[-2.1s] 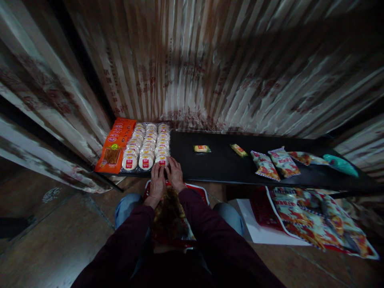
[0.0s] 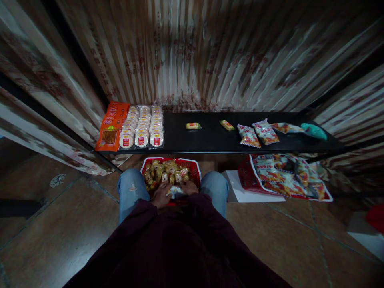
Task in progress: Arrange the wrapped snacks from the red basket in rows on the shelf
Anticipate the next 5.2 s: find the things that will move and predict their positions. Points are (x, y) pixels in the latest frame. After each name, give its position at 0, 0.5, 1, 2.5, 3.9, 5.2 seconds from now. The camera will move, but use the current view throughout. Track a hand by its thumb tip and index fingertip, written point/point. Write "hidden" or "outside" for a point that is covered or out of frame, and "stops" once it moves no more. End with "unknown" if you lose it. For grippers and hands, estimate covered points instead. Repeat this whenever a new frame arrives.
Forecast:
left hand: (171, 195)/(174, 185) (169, 188)/(169, 180) (175, 194)/(176, 186) (174, 200)/(177, 204) (181, 188)/(183, 188) (180, 170)/(180, 163)
right hand: (181, 182)/(180, 184) (185, 173)/(182, 175) (187, 173)/(187, 168) (184, 190)/(181, 189) (189, 182)/(185, 179) (186, 171)/(183, 164)

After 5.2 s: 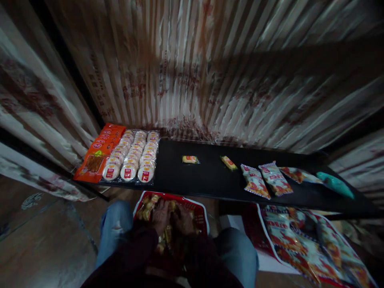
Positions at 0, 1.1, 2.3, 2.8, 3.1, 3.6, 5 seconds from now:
small yellow wrapped snack with red label: hidden hidden (166, 208) (171, 211) (171, 211) (170, 217) (169, 212)
left hand: (167, 215)/(169, 204) (161, 225)/(164, 215) (165, 220)/(166, 209) (168, 225)/(168, 209) (169, 224)/(167, 210) (160, 224)/(166, 211) (168, 219)/(167, 213)
right hand: (176, 216)/(173, 205) (171, 228)/(171, 215) (169, 214)/(170, 208) (172, 213)/(171, 209) (174, 212)/(172, 211) (180, 213)/(176, 212) (170, 224)/(172, 212)

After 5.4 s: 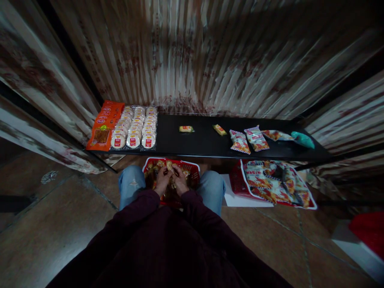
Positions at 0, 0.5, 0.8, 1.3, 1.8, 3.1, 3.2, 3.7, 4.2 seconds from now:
small yellow wrapped snack with red label: (169, 166) (168, 168) (169, 167) (173, 165) (172, 156) (170, 130) (169, 129) (168, 121) (166, 116)
left hand: (172, 171)/(170, 167) (171, 171)/(170, 168) (171, 171)/(170, 168) (168, 167)/(170, 165) (167, 162)/(169, 157) (169, 136)/(170, 132) (169, 133)/(169, 130) (168, 126)/(168, 124) (170, 122)/(171, 120)
right hand: (171, 172)/(172, 167) (173, 172)/(173, 167) (173, 172)/(172, 167) (171, 170)/(172, 165) (172, 161)/(173, 157) (171, 137)/(170, 134) (170, 135)/(170, 132) (168, 127)/(169, 126) (166, 122)/(168, 120)

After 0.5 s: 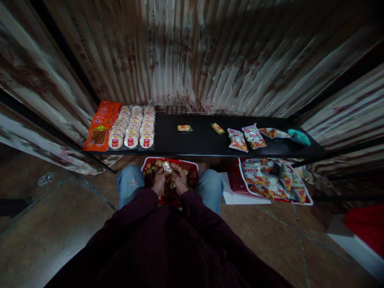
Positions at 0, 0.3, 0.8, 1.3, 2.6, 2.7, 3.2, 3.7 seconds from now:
small yellow wrapped snack with red label: (167, 167) (168, 166) (171, 164) (170, 155) (168, 130) (167, 128) (166, 121) (164, 115)
left hand: (169, 171)/(169, 167) (170, 171)/(169, 168) (166, 166)/(168, 164) (166, 162)/(167, 156) (167, 135)/(168, 131) (167, 133)/(168, 129) (166, 125)/(166, 123) (168, 121)/(169, 119)
right hand: (172, 172)/(171, 166) (172, 172)/(170, 166) (170, 169)/(170, 164) (171, 161)/(172, 156) (169, 136)/(169, 133) (168, 134)/(168, 131) (167, 126)/(167, 125) (164, 121)/(166, 119)

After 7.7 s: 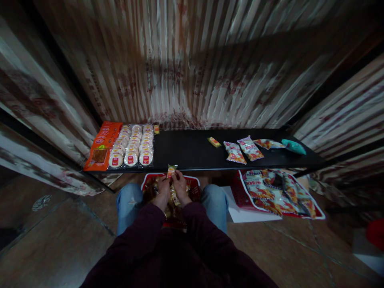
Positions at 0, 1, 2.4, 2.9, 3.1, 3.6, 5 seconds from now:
small yellow wrapped snack with red label: (171, 171) (169, 178) (165, 186) (166, 182) (167, 182) (168, 177) (165, 148)
left hand: (171, 176)/(169, 177) (166, 184)/(166, 183) unknown
right hand: (173, 174)/(175, 169) (172, 183)/(172, 180) (170, 186)/(168, 183) (167, 186)/(167, 185) (167, 186)/(167, 183) (169, 182)/(168, 178) (166, 153)/(166, 149)

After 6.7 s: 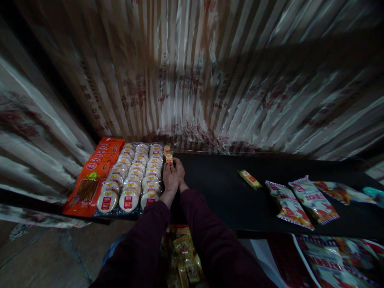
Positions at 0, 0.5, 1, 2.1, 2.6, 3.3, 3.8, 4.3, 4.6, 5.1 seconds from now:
left hand: (171, 167)/(172, 162) (171, 167)/(171, 160) (170, 167)/(170, 162) (171, 169)/(170, 162) (176, 174)/(174, 169) (187, 217)/(191, 212) (174, 286)/(175, 264) unknown
right hand: (171, 165)/(171, 160) (170, 165)/(170, 159) (170, 166)/(169, 158) (171, 166)/(170, 159) (175, 173)/(173, 165) (183, 210)/(178, 204) (184, 281)/(178, 258) (182, 287)/(173, 276) (175, 281)/(170, 269) (179, 277)/(174, 270)

